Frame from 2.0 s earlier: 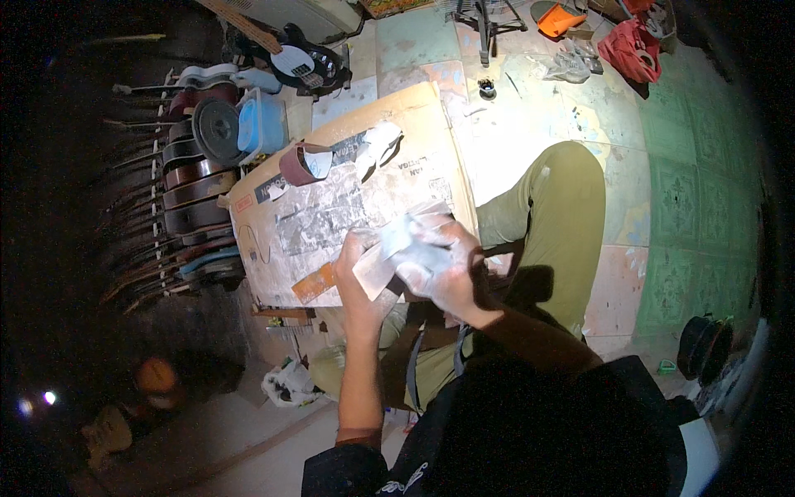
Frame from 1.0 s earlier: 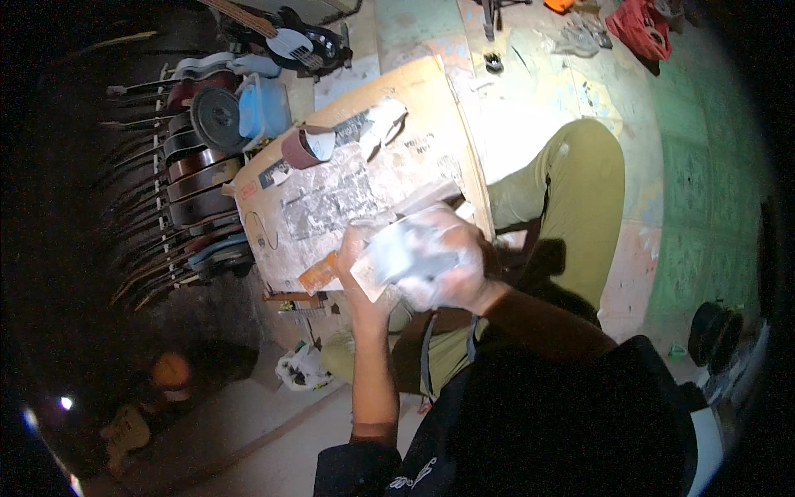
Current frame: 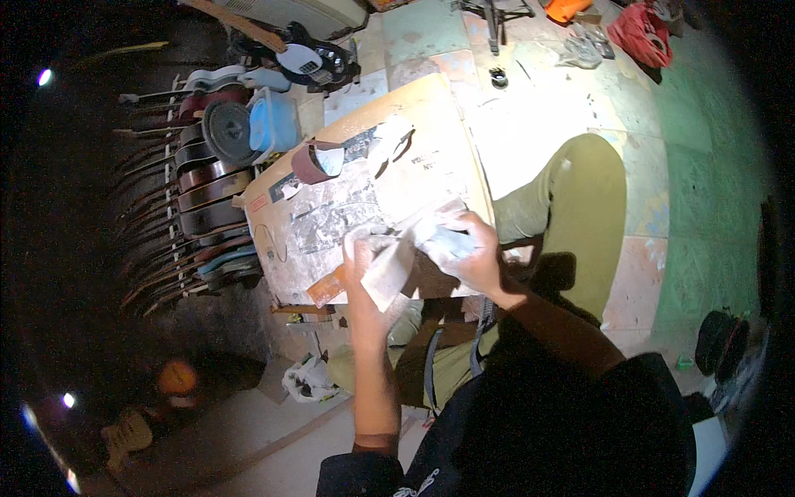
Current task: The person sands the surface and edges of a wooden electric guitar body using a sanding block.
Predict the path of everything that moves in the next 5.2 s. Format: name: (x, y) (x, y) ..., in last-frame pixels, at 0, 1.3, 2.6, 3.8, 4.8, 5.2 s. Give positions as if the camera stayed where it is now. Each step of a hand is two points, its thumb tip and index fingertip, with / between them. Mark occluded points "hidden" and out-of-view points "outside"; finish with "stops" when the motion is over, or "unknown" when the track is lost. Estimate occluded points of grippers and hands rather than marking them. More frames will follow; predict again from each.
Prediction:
wooden electric guitar body: (405, 241) (342, 267) (336, 271) (361, 271) (360, 282) (361, 273)
gray sanding block: (443, 240) (452, 241) (361, 269) (360, 293) (378, 313) (388, 354)
left hand: (407, 264)/(387, 241) (254, 308)/(264, 274) (356, 291)/(334, 272) (378, 287)/(350, 266) (403, 291)/(372, 261) (402, 288)/(379, 260)
right hand: (432, 248)/(438, 218) (442, 250)/(451, 228) (361, 283)/(361, 252) (368, 320)/(354, 285) (384, 334)/(366, 289) (400, 362)/(370, 328)

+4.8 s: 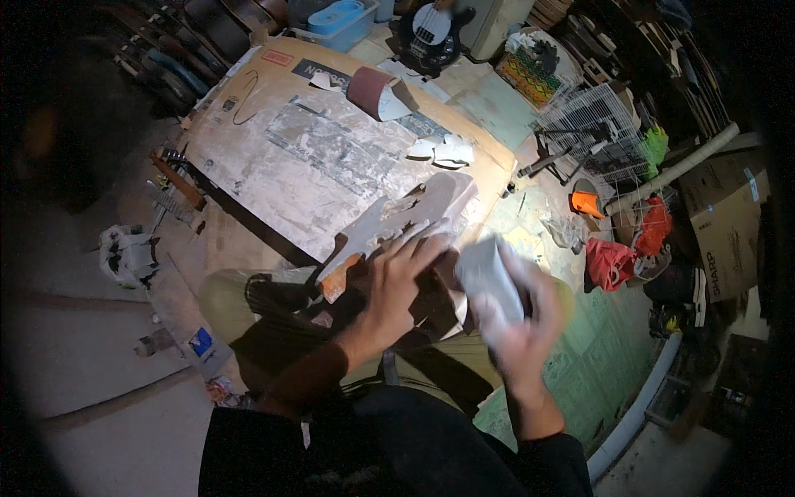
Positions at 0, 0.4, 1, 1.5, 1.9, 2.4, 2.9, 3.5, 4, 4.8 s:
wooden electric guitar body: (404, 230) (409, 224) (416, 223) (422, 223) (424, 226) (429, 232) (409, 226) (373, 215) (333, 192) (392, 233)
gray sanding block: (488, 283) (479, 323) (480, 325) (474, 347) (483, 289) (489, 292) (496, 281) (472, 291) (454, 286) (400, 276)
left hand: (444, 273)/(443, 229) (435, 269)/(445, 232) (432, 271)/(437, 233) (426, 265)/(432, 240) (424, 270)/(439, 242) (428, 275)/(437, 245) (417, 268)/(422, 235) (377, 231)/(349, 188) (221, 184)/(233, 170) (385, 272)/(370, 226)
right hand: (470, 303)/(495, 258) (468, 337)/(501, 293) (458, 339)/(495, 294) (453, 355)/(492, 321) (455, 329)/(496, 287) (465, 325)/(491, 294) (488, 293)/(500, 265) (468, 296)/(476, 273) (451, 289)/(455, 272) (392, 287)/(410, 250)

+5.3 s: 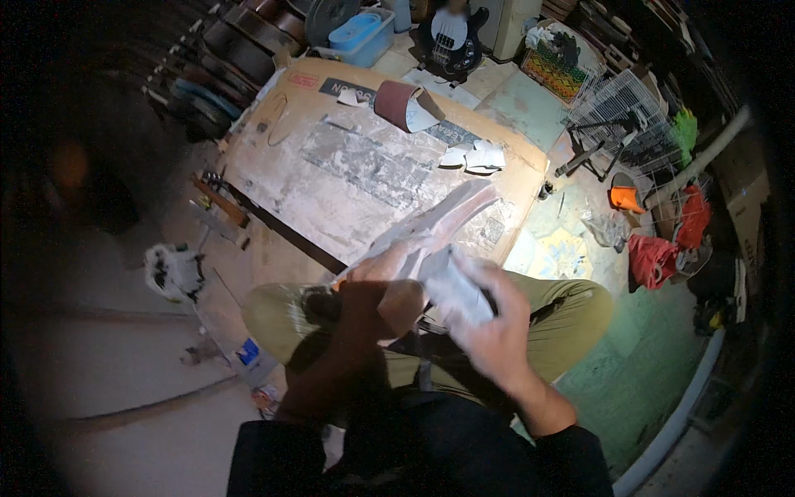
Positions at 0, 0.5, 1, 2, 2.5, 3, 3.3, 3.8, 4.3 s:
gray sanding block: (455, 288) (460, 271) (466, 261) (468, 274) (457, 318) (448, 318) (455, 291) (496, 223) (473, 242)
left hand: (424, 279)/(426, 243) (425, 272)/(421, 235) (428, 272)/(427, 235) (442, 281)/(437, 234) (437, 284)/(435, 246) (439, 282)/(436, 247) (429, 278)/(430, 255) (430, 300)/(431, 262) (410, 291)/(406, 268)
right hand: (445, 298)/(458, 257) (445, 291)/(461, 249) (448, 289)/(462, 254) (453, 303)/(478, 253) (450, 318)/(468, 275) (446, 319)/(458, 278) (446, 300)/(460, 271) (475, 250)/(487, 226) (460, 266)/(468, 237)

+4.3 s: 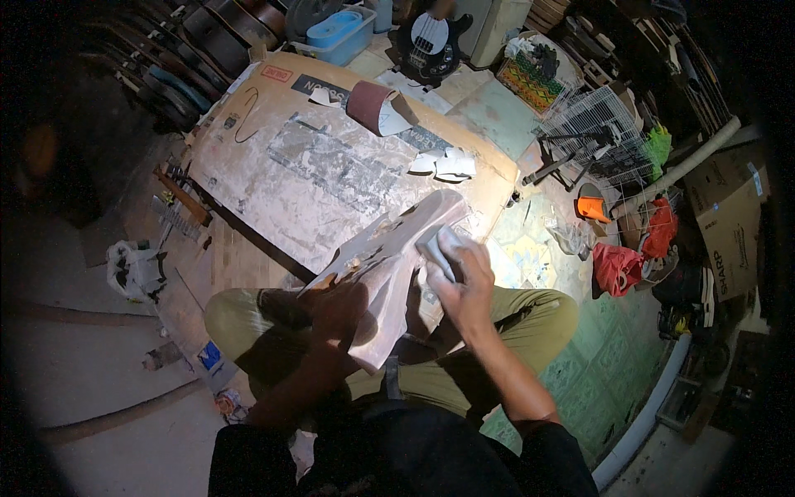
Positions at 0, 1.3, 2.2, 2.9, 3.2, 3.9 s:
gray sanding block: (441, 252) (426, 276) (427, 261) (423, 274) (436, 246) (432, 251)
left hand: (375, 301)/(371, 277) (373, 303)/(362, 278) (367, 298)/(362, 268) (371, 307)/(362, 275) (369, 306)/(359, 295) (365, 309)/(354, 305)
right hand: (427, 277)/(436, 248) (420, 292)/(429, 260) (420, 287)/(430, 258) (417, 292)/(424, 261) (427, 268)/(437, 241) (433, 261)/(447, 240)

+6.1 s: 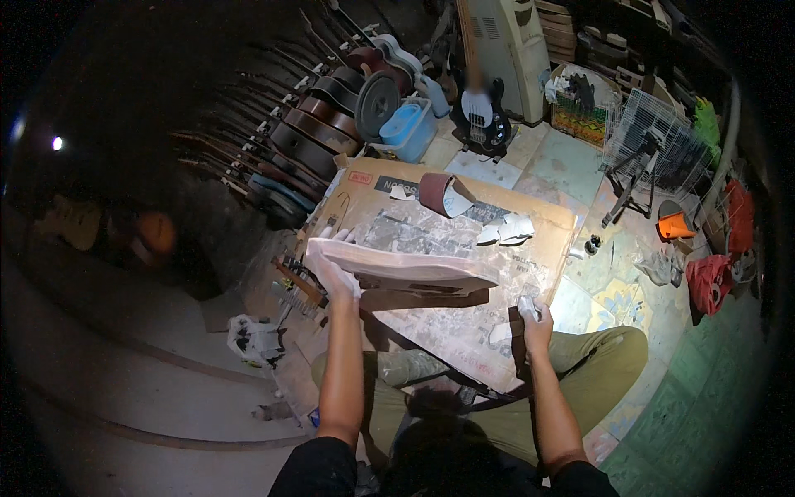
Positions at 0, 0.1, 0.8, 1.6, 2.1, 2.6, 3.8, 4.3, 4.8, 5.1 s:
wooden electric guitar body: (407, 271) (407, 270) (400, 265) (409, 254) (405, 270) (408, 275) (406, 277) (407, 288) (416, 291) (421, 297)
gray sanding block: (528, 308) (527, 309) (524, 309) (521, 308) (513, 309) (473, 317) (488, 321) (533, 317) (534, 324) (538, 326)
left hand: (313, 242)/(329, 227) (317, 239)/(329, 228) (345, 241)/(343, 238) (360, 227)/(357, 231) (357, 250)/(345, 249) (362, 261)/(351, 259) (362, 264)/(351, 262) (369, 266)/(361, 250) (387, 262)/(383, 246) (372, 256)/(369, 252)
right hand: (524, 310)/(529, 304) (522, 310)/(529, 304) (520, 311)/(526, 303) (517, 311)/(524, 301) (506, 316)/(518, 298) (468, 329)/(486, 288) (482, 325)/(496, 306) (533, 314)/(532, 308) (532, 324)/(530, 318) (539, 326)/(538, 319)

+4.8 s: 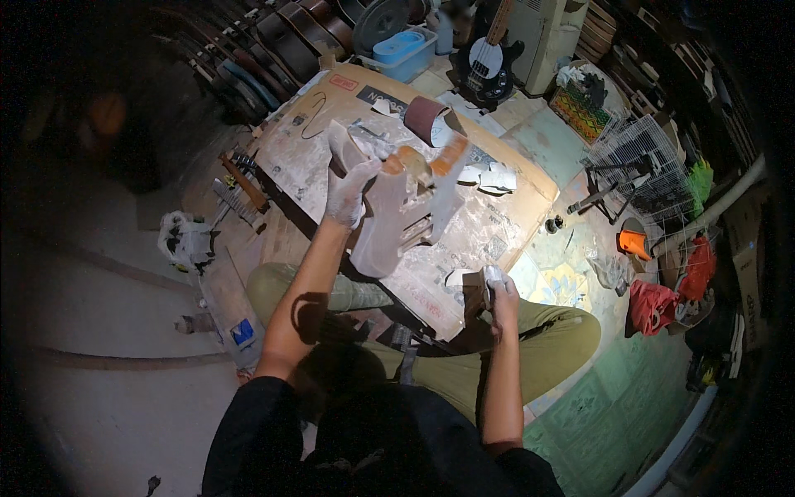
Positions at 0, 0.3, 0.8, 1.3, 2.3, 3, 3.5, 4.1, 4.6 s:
wooden electric guitar body: (397, 209) (409, 217) (405, 211) (436, 229) (430, 234) stops
gray sanding block: (493, 278) (496, 282) (494, 271) (436, 269) (459, 282) (458, 282) (450, 286) (441, 296) (450, 291)
left hand: (373, 168)/(371, 150) (364, 155)/(361, 150) (321, 180)/(325, 188) (401, 283)/(395, 256) (423, 303)/(418, 292) (421, 314)/(419, 304) stops
right hand: (493, 278)/(490, 272) (498, 283)/(496, 275) (493, 274)/(503, 257) (424, 281)/(441, 250) (446, 299)/(468, 271) (451, 299)/(466, 279) (439, 300)/(459, 277) (426, 301)/(452, 279) (442, 303)/(464, 278)

